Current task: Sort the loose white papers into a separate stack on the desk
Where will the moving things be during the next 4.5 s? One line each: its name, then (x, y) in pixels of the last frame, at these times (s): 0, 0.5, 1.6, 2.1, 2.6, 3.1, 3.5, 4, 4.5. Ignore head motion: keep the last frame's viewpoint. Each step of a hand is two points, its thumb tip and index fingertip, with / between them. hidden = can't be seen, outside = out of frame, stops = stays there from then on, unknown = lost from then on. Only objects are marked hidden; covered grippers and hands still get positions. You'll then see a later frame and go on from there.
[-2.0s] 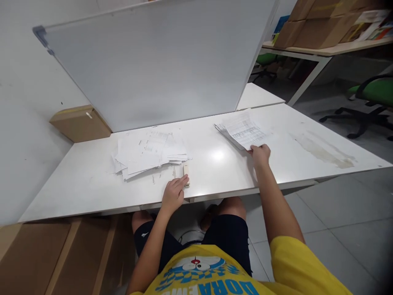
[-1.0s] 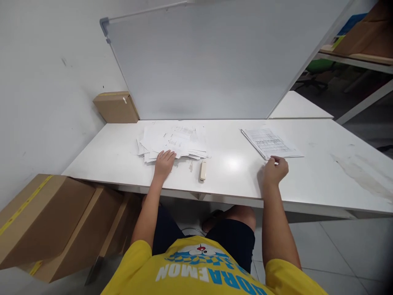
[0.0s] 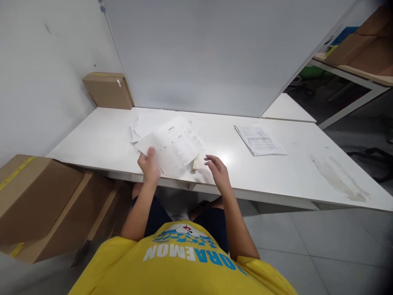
white printed paper sheets: (172, 147) (193, 151) (193, 162) (195, 162) (204, 156) (167, 158) (164, 162) (204, 194) (220, 186)
left hand: (153, 149)/(153, 147) (160, 150)/(166, 154) (182, 180)/(197, 182) (184, 182)/(199, 180) (186, 159)/(185, 155) (150, 154)/(148, 148) (146, 158)/(144, 155) (184, 177)/(184, 167) (192, 166)/(199, 159)
right hand: (211, 160)/(207, 158) (207, 161)/(209, 154) (210, 169)/(206, 162) (206, 167)/(210, 157) (219, 166)/(224, 156) (183, 168)/(186, 160) (178, 168)/(178, 166) (222, 193)/(220, 186) (236, 188)/(235, 182)

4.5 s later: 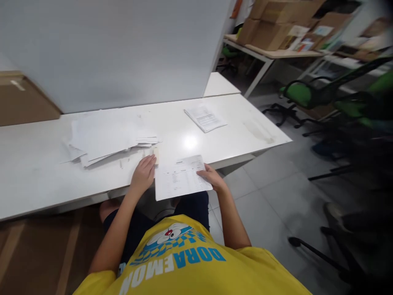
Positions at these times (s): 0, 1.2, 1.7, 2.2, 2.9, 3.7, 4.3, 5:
white printed paper sheets: (181, 177) (211, 117) (206, 118) (205, 123) stops
white stamped paper sheets: hidden hidden hidden (109, 137) (101, 176) (110, 187) (117, 186) (109, 171)
left hand: (153, 167)/(158, 157) (153, 167)/(157, 154) (155, 169)/(158, 157) (119, 154)/(118, 145) (55, 184)/(63, 187) (89, 197)/(91, 199) (101, 205)/(105, 203) (64, 203)/(68, 193)
right hand: (197, 172)/(195, 166) (217, 122)/(221, 116) (212, 129)/(222, 125) unknown

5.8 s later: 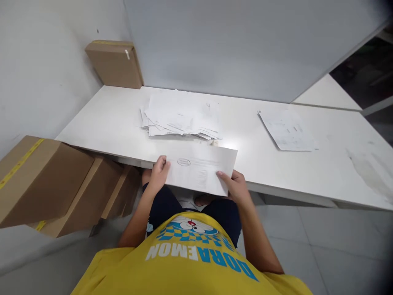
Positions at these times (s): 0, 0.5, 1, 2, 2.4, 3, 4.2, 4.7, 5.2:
white stamped paper sheets: (200, 168) (239, 182) (240, 177) (277, 141) (291, 128) stops
white stamped paper sheets: hidden hidden hidden hidden (175, 110) (179, 119) (182, 161) (177, 159) (171, 161)
left hand: (170, 161)/(171, 161) (204, 169)/(202, 156) (205, 162)/(215, 157) (202, 163)/(212, 145) (185, 135)/(185, 122) (162, 136)/(165, 130) (160, 173)/(165, 168) (150, 178)/(155, 174) (167, 173)/(165, 169)
right hand: (216, 172)/(215, 173) (255, 185)/(254, 184) (254, 181)/(253, 179) unknown

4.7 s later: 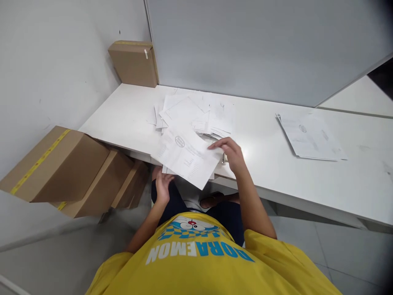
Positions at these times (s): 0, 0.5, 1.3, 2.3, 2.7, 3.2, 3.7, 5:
white stamped paper sheets: (187, 156) (182, 158) (206, 143) (194, 149) (227, 176) (252, 183) (254, 182) hidden
left hand: (159, 172)/(164, 169) (176, 168)/(174, 165) (183, 149)/(167, 133) (171, 136)/(169, 130) (181, 153)/(184, 152) (222, 154)/(234, 152) (217, 156)/(232, 153) (207, 144)/(212, 130)
right hand: (221, 145)/(217, 147) (206, 147)/(202, 141) (222, 156)/(223, 154) (210, 155)/(207, 152) (242, 180)/(239, 182) (267, 191)/(265, 190) (270, 189)/(267, 190) unknown

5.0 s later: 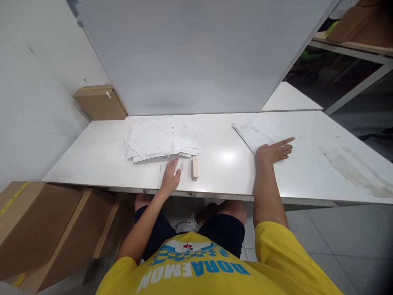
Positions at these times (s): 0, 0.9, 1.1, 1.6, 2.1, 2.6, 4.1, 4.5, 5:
white sheets with rectangle drawings: (175, 138) (177, 141) (198, 143) (220, 163) (221, 162) (175, 177) (160, 175) (174, 182) (217, 199)
left hand: (177, 168)/(177, 154) (163, 160)/(167, 154) (185, 165)/(192, 159) (160, 149)/(157, 137) (157, 153)/(161, 148) (183, 199)/(186, 182) (137, 174)/(136, 172) (151, 181)/(151, 181) (185, 189)/(181, 174)

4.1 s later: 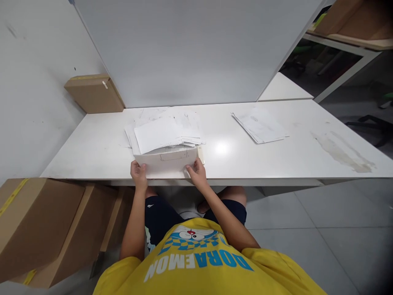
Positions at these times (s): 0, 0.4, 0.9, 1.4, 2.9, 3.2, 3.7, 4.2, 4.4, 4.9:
white sheets with rectangle drawings: (167, 163) (183, 169) (225, 182) (231, 181) (232, 185) (226, 183) (230, 179) (230, 177) (229, 179) (280, 128)
left hand: (144, 163)/(141, 162) (159, 169)/(158, 170) (192, 176)/(186, 163) (197, 167)/(201, 156) (199, 169)/(202, 159) (196, 169)/(196, 161) (199, 164)/(199, 156) (197, 169)/(208, 160) (194, 171)/(206, 163) (195, 173)/(204, 161)
right hand: (187, 165)/(188, 162) (204, 172)/(204, 169) (245, 186)/(241, 180) (252, 185)/(249, 179) (252, 186)/(249, 180) (246, 185)/(243, 180) (250, 184)/(248, 179) (251, 184)/(248, 179) (246, 181)/(244, 178) (295, 149)/(298, 152)

